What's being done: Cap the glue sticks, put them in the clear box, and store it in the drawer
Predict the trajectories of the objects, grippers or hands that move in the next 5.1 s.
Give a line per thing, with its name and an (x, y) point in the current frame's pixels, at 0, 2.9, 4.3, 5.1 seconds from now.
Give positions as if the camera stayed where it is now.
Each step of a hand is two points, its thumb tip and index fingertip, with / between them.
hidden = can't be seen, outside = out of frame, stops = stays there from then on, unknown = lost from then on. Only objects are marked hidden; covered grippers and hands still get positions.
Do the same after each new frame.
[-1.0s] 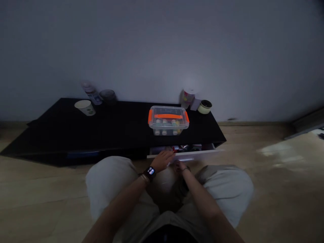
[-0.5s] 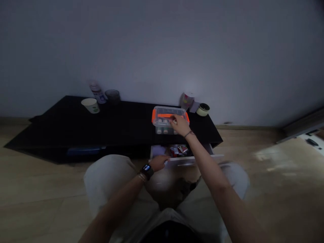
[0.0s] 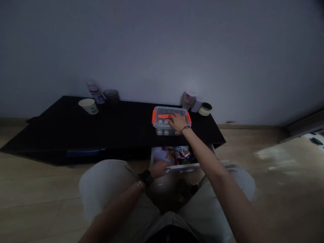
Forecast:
white-fronted drawer: (184, 167) (188, 183) (190, 150) (184, 150)
clear box with orange latches: (171, 123) (172, 171) hidden hidden
clear lid with orange handle: (171, 117) (171, 167) hidden hidden
left hand: (169, 170)/(172, 168) (169, 189)/(175, 185) (159, 148)/(164, 141) (163, 150)/(168, 145)
right hand: (168, 120)/(169, 117) (175, 166)/(173, 163) (175, 146)/(169, 143) (172, 159)/(168, 155)

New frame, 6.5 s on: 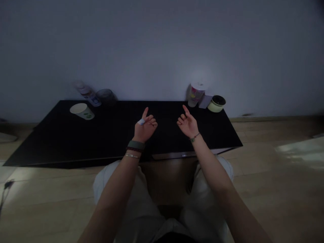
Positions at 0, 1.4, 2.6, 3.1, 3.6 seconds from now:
clear box with orange latches: hidden hidden (174, 172) (178, 175) (182, 177)
clear lid with orange handle: hidden hidden (173, 169) (177, 169) (181, 169)
left hand: (150, 117)/(149, 107) (158, 130)/(156, 118) (155, 132)/(155, 124) (153, 138)/(153, 132) (147, 141)/(147, 135)
right hand: (185, 114)/(183, 105) (176, 173)/(177, 173) unknown

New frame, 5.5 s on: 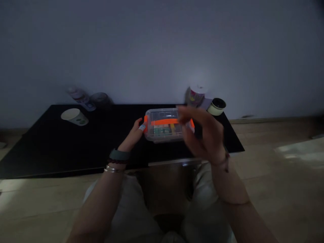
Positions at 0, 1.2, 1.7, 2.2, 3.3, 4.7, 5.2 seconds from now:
clear box with orange latches: (168, 128) (167, 126) (168, 126) (168, 126) (154, 122) (139, 118) (139, 118)
clear lid with orange handle: (168, 122) (166, 121) (166, 120) (166, 120) (206, 131) stops
green glue stick: hidden (170, 128) hidden hidden (164, 126) (148, 118) (148, 118)
yellow glue stick: hidden (179, 127) hidden hidden (170, 125) (153, 117) (153, 117)
green glue stick: hidden (164, 128) hidden hidden (158, 127) (134, 125) (134, 125)
green glue stick: hidden (157, 128) hidden hidden (146, 129) (130, 128) (130, 128)
white glue stick cap: hidden hidden hidden hidden (162, 120) (145, 115) (145, 115)
yellow glue stick cap: hidden hidden hidden hidden (168, 121) (151, 114) (151, 114)
white glue stick cap: hidden hidden hidden hidden (157, 121) (132, 121) (132, 121)
left hand: (145, 122)/(143, 117) (143, 120)/(146, 124) (143, 120)/(144, 116) (149, 127)/(148, 118) (134, 122)/(134, 115) (146, 129)/(145, 125) (149, 132)/(149, 124)
right hand: (187, 118)/(174, 108) (191, 118)/(189, 123) (169, 121)/(169, 116) (162, 120)/(167, 119) (202, 126)/(207, 126) (143, 160)/(146, 160) (146, 121)/(147, 119)

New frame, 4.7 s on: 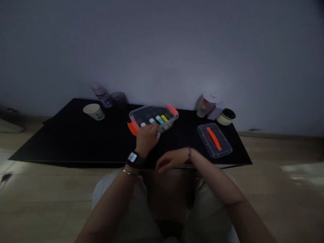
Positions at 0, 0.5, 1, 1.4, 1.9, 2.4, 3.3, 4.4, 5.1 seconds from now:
green glue stick: (161, 122) (161, 122) (154, 121) (179, 123) (180, 142) (181, 139) (172, 150) (184, 134) (185, 133)
yellow glue stick: (166, 121) (166, 121) (166, 121) (166, 121) (166, 121) (166, 121) (166, 121) (166, 121) (164, 115)
white glue stick cap: (158, 118) (158, 118) (151, 120) (170, 126) (173, 141) (184, 132) hidden (191, 132) (191, 132)
left hand: (159, 131)/(159, 127) (162, 135)/(162, 127) (158, 134)/(160, 127) (162, 130)/(161, 119) (174, 142)/(176, 138) (181, 145)/(180, 135) (173, 144)/(174, 152) (176, 140)/(177, 139) (173, 146)/(175, 140)
right hand: (160, 160)/(161, 160) (158, 123)/(159, 121) (151, 116)/(156, 117) (187, 112)/(185, 120) (176, 147)/(179, 140) (178, 137)/(178, 138) unknown

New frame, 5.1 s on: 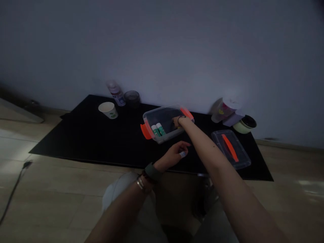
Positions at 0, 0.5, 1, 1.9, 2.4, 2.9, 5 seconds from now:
yellow glue stick: (179, 118) (179, 113) (188, 158) (193, 163) (191, 162) (186, 160) (176, 137)
green glue stick: (161, 130) (161, 130) (161, 130) (161, 130) (161, 130) (161, 130) (165, 114)
yellow glue stick cap: (177, 119) (177, 117) (193, 151) (201, 157) (197, 155) (232, 136) (211, 142)
white glue stick cap: (158, 126) (158, 126) (158, 126) (158, 126) (158, 126) (158, 126) (162, 106)
left hand: (189, 154)/(191, 147) (189, 150)/(188, 142) (197, 153)/(194, 157) (202, 159)/(197, 168) (200, 158)/(195, 166) (190, 153)/(189, 163) (185, 152)/(187, 144)
right hand: (169, 115)/(172, 120) (179, 114)/(178, 109) (193, 147)/(194, 148) (197, 150)/(199, 146) (193, 147)/(201, 157) (220, 137)/(221, 143) (163, 118)/(167, 114)

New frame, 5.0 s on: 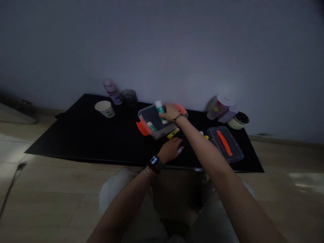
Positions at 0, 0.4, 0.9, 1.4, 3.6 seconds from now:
green glue stick: (161, 112) (193, 150) (197, 151) (178, 147) (189, 131)
white glue stick cap: (158, 105) (200, 145) (206, 146) hidden hidden
left hand: (182, 148)/(184, 141) (194, 152)/(192, 152) (195, 152)/(191, 157) (175, 143)/(181, 153) (179, 150)/(179, 148)
right hand: (159, 116)/(163, 113) (194, 136)/(196, 140) (197, 139)/(202, 146) unknown

